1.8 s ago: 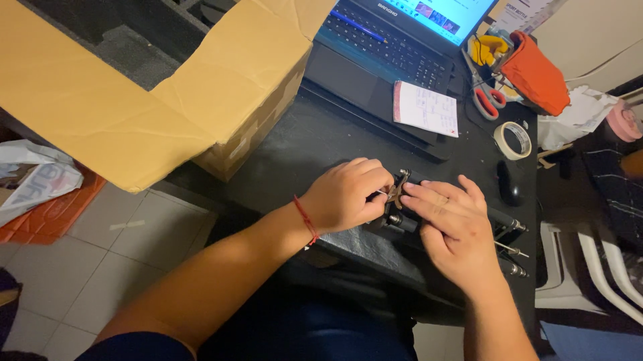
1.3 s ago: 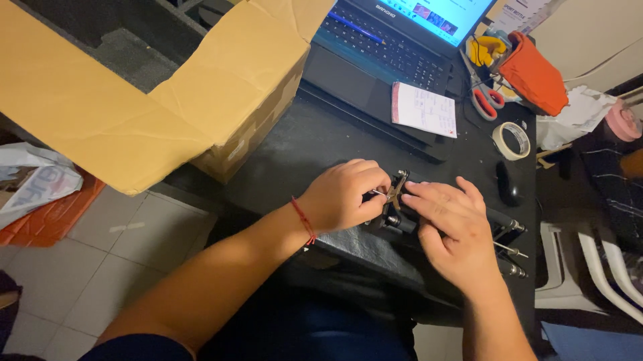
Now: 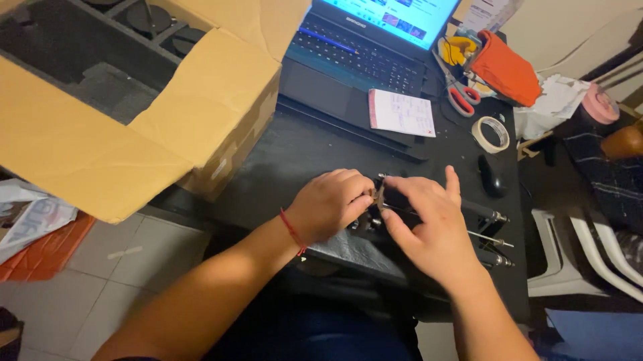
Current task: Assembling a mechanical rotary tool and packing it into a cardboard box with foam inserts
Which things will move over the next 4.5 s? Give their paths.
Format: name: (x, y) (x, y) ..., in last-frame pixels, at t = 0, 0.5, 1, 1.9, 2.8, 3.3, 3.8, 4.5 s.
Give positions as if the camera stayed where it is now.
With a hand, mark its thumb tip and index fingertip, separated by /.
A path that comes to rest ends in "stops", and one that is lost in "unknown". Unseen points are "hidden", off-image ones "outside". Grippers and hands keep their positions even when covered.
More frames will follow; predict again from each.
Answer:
black rotary roller tool with cable: (434, 223) (434, 224) (439, 222) (448, 227) (445, 227) (446, 225) (448, 226) (442, 226)
right hand: (388, 214)/(387, 185) (388, 210)/(386, 190) (392, 209)/(382, 189) (498, 246)/(498, 246) (494, 240)/(494, 247) (491, 242)/(498, 252) (495, 246)/(491, 244) (494, 242)/(493, 255)

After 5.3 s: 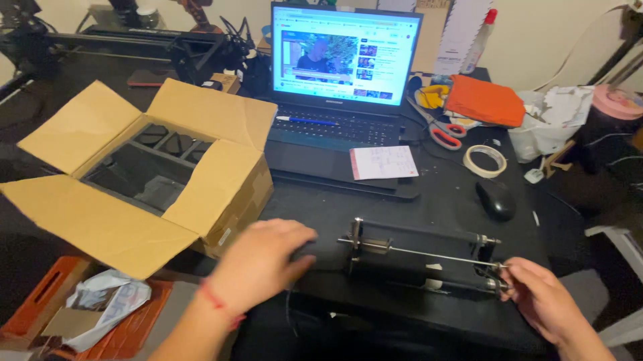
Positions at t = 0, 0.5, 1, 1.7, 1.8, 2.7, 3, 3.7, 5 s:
black rotary roller tool with cable: (422, 259) (423, 256) (423, 256) (423, 256) (423, 256) (407, 247) (407, 245) (395, 255) (415, 269)
left hand: (313, 262)/(315, 238) (164, 203)/(164, 209) (164, 191)/(162, 159) (252, 265)/(270, 250) (268, 291)/(284, 274) (312, 271)/(309, 261) (315, 267)/(311, 272) (297, 278)/(298, 278) (404, 209)/(379, 213)

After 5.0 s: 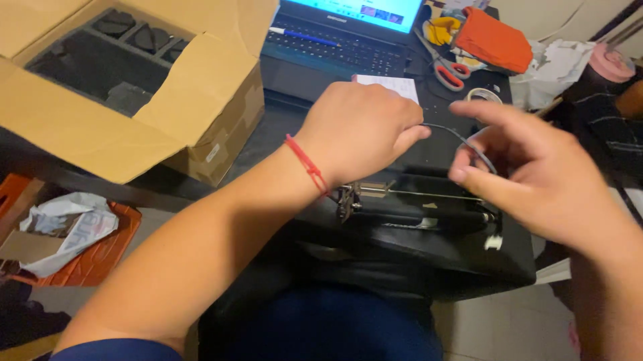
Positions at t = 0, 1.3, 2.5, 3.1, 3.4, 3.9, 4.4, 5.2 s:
black rotary roller tool with cable: (417, 204) (417, 204) (421, 198) (407, 197) (406, 195) (408, 195) (401, 201) (400, 207)
left hand: (426, 132)/(395, 137) (356, 162)/(367, 161) (387, 216)/(394, 206) (365, 194)/(359, 187) (360, 193)/(353, 190) (342, 195)/(342, 194) (191, 160)/(197, 156) (140, 120)/(171, 138)
right hand: (460, 175)/(452, 115) (522, 189)/(497, 180) (464, 211)/(457, 210) (449, 209)/(446, 207) (451, 205)/(440, 202) (481, 202)/(477, 196) (430, 238)/(417, 162) (418, 235)/(405, 165)

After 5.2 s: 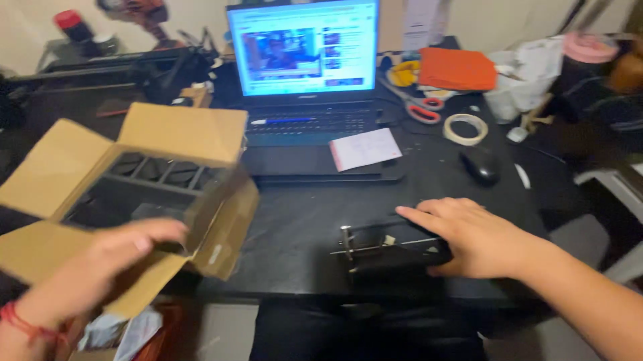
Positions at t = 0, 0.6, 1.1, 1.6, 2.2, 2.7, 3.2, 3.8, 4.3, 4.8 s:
black rotary roller tool with cable: (407, 253) (472, 267) (460, 229) (439, 162) (295, 199) (321, 219) (341, 230) (340, 232) (333, 242) (340, 237)
cardboard box with foam inserts: (141, 201) (180, 203) (303, 235) (337, 244) (338, 257) (330, 245) (306, 234) (306, 232) (304, 232) (341, 223)
left hand: (154, 241)/(183, 246) (214, 267)/(229, 240) (427, 296)/(431, 260) (321, 306)/(303, 273) (290, 297)/(279, 271) (291, 296)/(283, 271) (276, 296)/(266, 272) (291, 289)/(264, 276) (288, 286)/(263, 279) (275, 285)/(271, 268)
right hand: (435, 277)/(399, 211) (503, 305)/(487, 221) unknown

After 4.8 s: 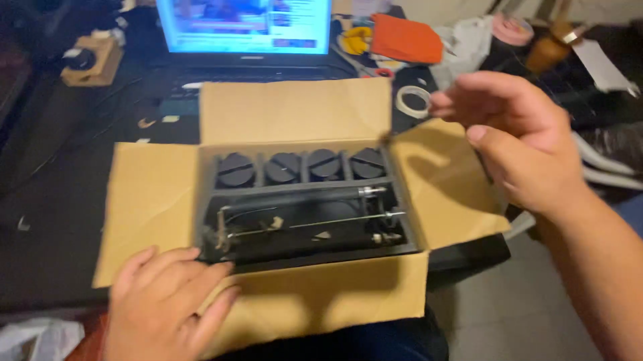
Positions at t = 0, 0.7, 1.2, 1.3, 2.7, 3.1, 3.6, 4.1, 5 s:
cardboard box with foam inserts: (304, 211) (335, 211) (335, 211) (335, 211) (307, 215) (303, 202) (297, 200) (301, 213) (321, 210)
left hand: (235, 291)/(228, 273) (369, 223)/(349, 216) (372, 213)/(369, 209) (355, 205)/(350, 206) (210, 312)/(173, 246) (186, 268)/(96, 217) (173, 262)/(158, 237) (235, 285)/(179, 216) (223, 294)/(206, 295)
right hand: (469, 133)/(464, 83) (408, 231)/(414, 232) (426, 250)/(410, 238) (427, 253)/(411, 233) (429, 256)/(402, 245) (418, 223)/(443, 185) (428, 237)/(417, 203) (426, 254)/(417, 243) (419, 253)/(408, 248)

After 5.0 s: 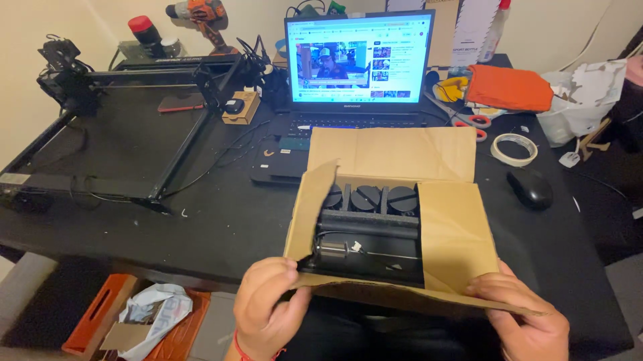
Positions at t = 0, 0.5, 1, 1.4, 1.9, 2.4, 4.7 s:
left hand: (303, 280)/(294, 274) (303, 257)/(263, 214) (309, 246)/(302, 211) (342, 211)/(330, 159) (402, 156)/(395, 108) (392, 181)/(429, 159) (337, 225)/(327, 241)
right hand: (487, 301)/(476, 293) (477, 303)/(490, 270) (460, 328)/(513, 264) (385, 337)/(371, 279) (382, 304)/(373, 246) (393, 245)/(419, 225) (410, 337)/(398, 315)

